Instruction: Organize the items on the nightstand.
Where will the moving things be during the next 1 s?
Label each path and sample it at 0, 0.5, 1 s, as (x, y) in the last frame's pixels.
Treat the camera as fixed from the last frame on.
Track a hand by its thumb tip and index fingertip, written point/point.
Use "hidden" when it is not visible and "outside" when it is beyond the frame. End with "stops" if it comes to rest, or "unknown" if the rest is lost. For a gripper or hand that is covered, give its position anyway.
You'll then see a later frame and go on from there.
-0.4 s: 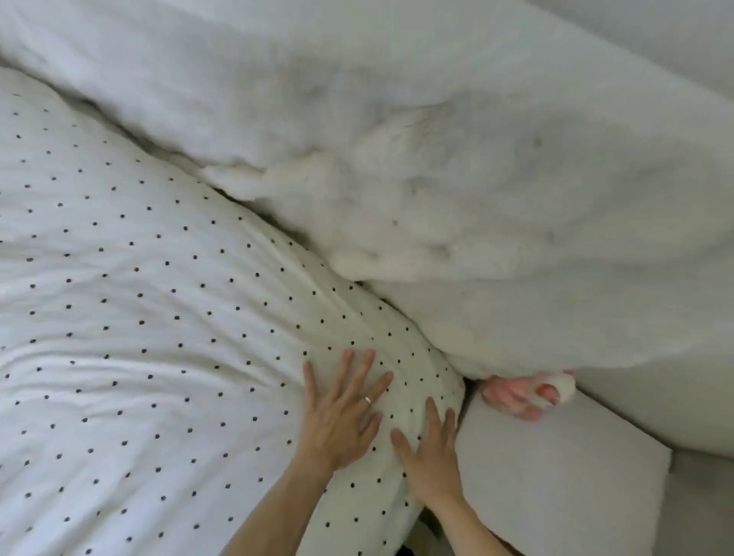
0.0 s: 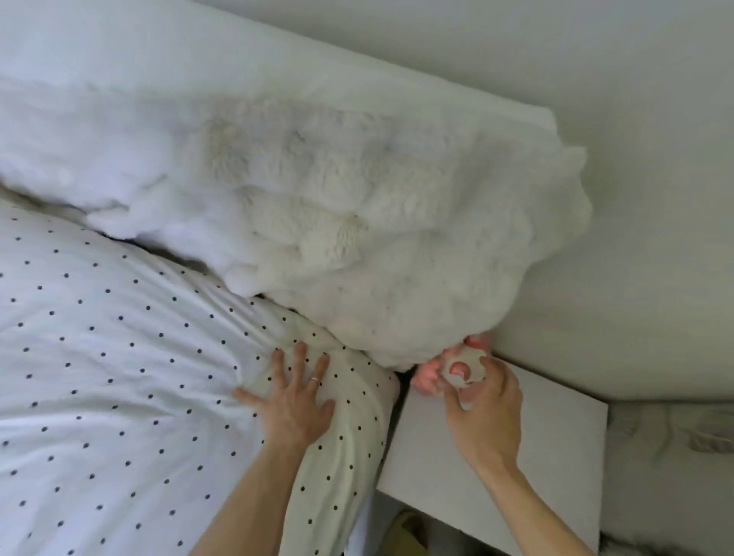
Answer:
pink and white toy figure: (452, 368) (448, 367) (484, 407)
right hand: (444, 386)/(479, 356) (447, 376)/(458, 328) (485, 415)/(505, 390)

